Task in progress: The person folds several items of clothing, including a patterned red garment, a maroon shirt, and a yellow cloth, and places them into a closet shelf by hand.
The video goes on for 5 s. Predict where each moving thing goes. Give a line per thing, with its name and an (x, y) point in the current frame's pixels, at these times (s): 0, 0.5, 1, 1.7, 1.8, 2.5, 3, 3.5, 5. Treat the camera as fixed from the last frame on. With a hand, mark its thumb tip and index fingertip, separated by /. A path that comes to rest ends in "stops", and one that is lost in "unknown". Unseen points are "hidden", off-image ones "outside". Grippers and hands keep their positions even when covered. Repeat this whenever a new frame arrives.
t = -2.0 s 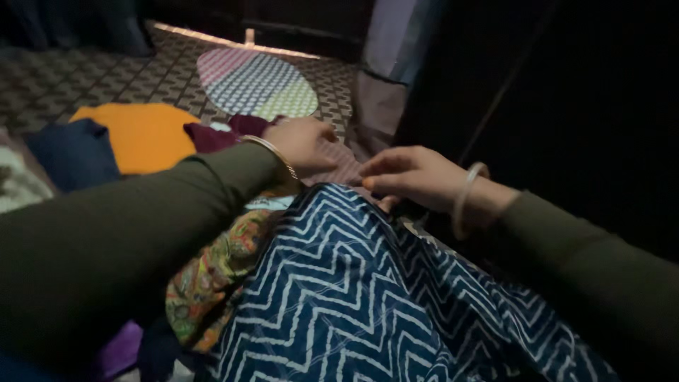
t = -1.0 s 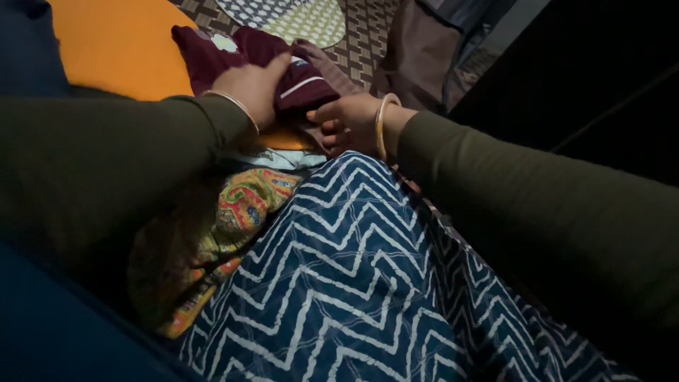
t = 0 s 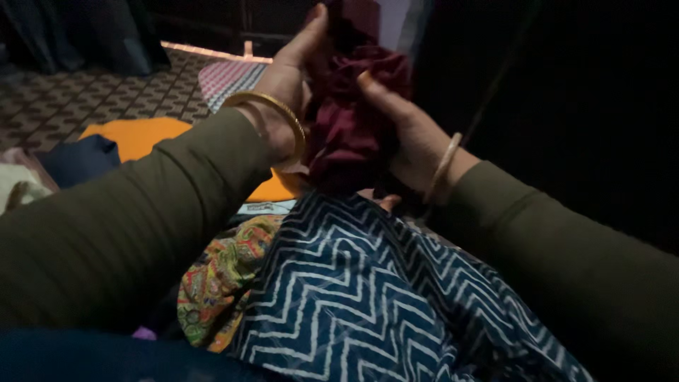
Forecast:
maroon polo shirt: (350, 106) (547, 158) (497, 249) (433, 279) (429, 259) (428, 275) (417, 273) (425, 280) (415, 265)
left hand: (321, 18)/(329, 55) (514, 186)/(533, 130) (457, 171)/(463, 181) (316, 230)/(309, 209) (300, 221)/(275, 178) (326, 202)/(306, 203) (309, 196)/(313, 206) (288, 173)/(282, 177) (242, 211)/(235, 193)
right hand: (356, 86)/(333, 88) (585, 79)/(472, 101) (496, 180)/(482, 179) (521, 264)/(493, 269) (530, 259)/(513, 241) (545, 252)/(519, 258) (495, 226)/(493, 222) (542, 233)/(510, 227) (516, 266)/(527, 238)

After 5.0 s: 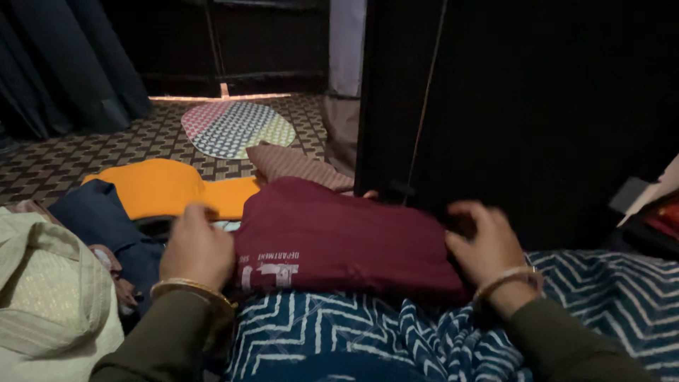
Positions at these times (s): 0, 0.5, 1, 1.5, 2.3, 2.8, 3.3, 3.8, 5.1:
maroon polo shirt: (345, 242) (341, 246) (326, 236) (271, 216) (363, 218) (358, 222) (353, 209) (375, 160) (350, 214)
left hand: (216, 222)/(212, 210) (312, 224)/(283, 200) (262, 232)/(266, 243) (179, 178)/(170, 167) (365, 230)/(352, 204) (385, 250)/(343, 197) (372, 272)/(363, 211) (370, 138)/(375, 130) (257, 216)/(240, 206)
right hand: (446, 240)/(456, 217) (371, 246)/(364, 224) (367, 215)/(372, 193) (276, 218)/(272, 192) (390, 166)/(363, 182) (392, 203)/(385, 220) (393, 210)/(383, 234) (427, 188)/(405, 202) (474, 222)/(453, 221)

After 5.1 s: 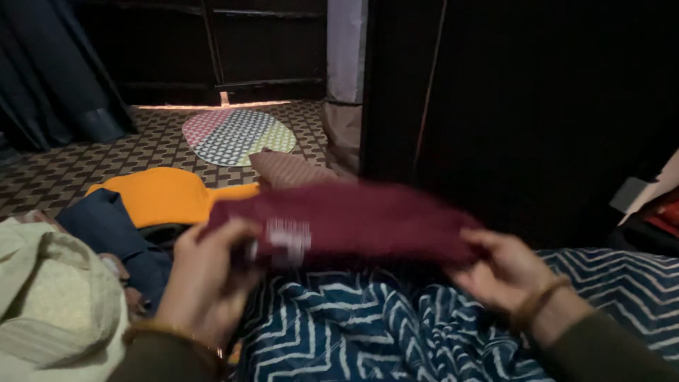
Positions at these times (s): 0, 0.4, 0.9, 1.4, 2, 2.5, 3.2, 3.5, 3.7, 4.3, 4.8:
maroon polo shirt: (345, 223) (341, 252) (345, 247) (332, 247) (334, 236) (353, 186) (333, 256) (334, 261) (332, 265) (340, 259) (310, 249)
left hand: (253, 224)/(236, 214) (238, 242)/(229, 255) (331, 248)/(308, 219) (249, 259)/(251, 275) (246, 272)/(255, 223) (206, 112)/(221, 122) (246, 258)/(233, 271) (232, 262)/(231, 263) (230, 258)/(228, 259) (339, 200)/(326, 203) (300, 192)/(288, 207)
right hand: (465, 232)/(445, 231) (443, 244)/(448, 226) (406, 259)/(409, 245) (380, 272)/(387, 228) (448, 269)/(423, 239) (461, 129)/(450, 130) (432, 274)/(424, 247) (444, 255)/(436, 250) (445, 295)/(437, 287) (407, 300)/(403, 317) (412, 216)/(378, 241)

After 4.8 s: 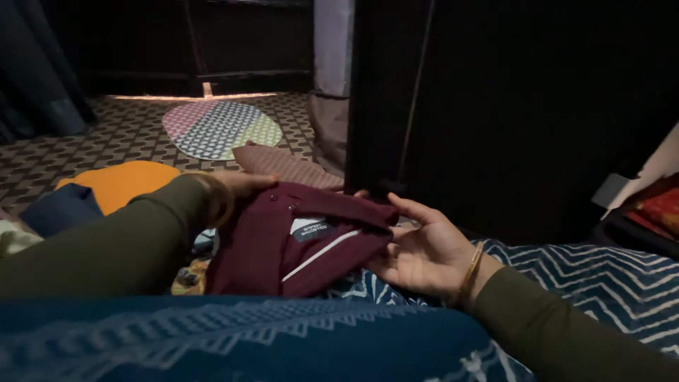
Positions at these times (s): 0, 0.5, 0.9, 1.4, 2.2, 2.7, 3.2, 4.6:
maroon polo shirt: (292, 239) (288, 238) (318, 194) (324, 144) (316, 249) (315, 252) (321, 251) (328, 252)
left hand: (279, 179)/(268, 195) (254, 157)/(264, 168) (269, 107)/(276, 117) (240, 117)/(253, 135) (231, 215)/(263, 219) (247, 193)/(267, 212) (257, 179)/(250, 174) (255, 211)/(238, 238)
right hand: (397, 201)/(362, 228) (359, 199)/(349, 205) (394, 144)/(376, 145) (389, 126)/(369, 131) (413, 218)/(381, 229) (373, 201)/(361, 221) (346, 194)/(342, 194) (399, 174)/(387, 166)

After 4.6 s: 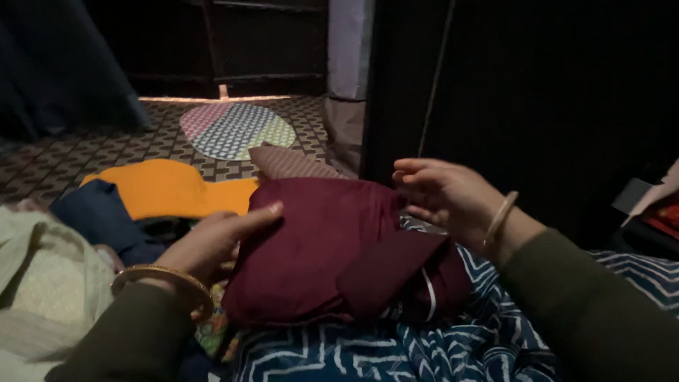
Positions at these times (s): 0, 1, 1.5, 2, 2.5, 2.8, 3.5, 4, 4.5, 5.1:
maroon polo shirt: (339, 253) (466, 228) outside outside outside outside outside outside outside outside
red and gold patterned garment: (665, 215) (665, 215) (665, 215) (665, 215) (665, 215) (665, 215) outside outside outside outside
left hand: (270, 210)/(252, 237) (431, 147)/(431, 157) (618, 149)/outside outside outside outside outside outside outside outside
right hand: (412, 178)/(400, 170) (442, 223)/(421, 215) outside outside outside outside outside outside outside outside

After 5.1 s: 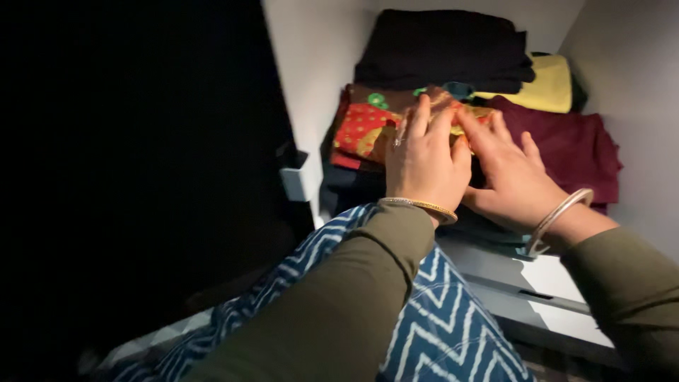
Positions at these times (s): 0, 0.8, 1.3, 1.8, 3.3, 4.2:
red and gold patterned garment: (393, 125) (394, 142) stops
left hand: (463, 139)/(451, 104) outside/(177, 317) outside outside outside outside
right hand: (458, 187)/(468, 102) (202, 345)/(208, 318) outside outside (181, 358)/(169, 331) outside

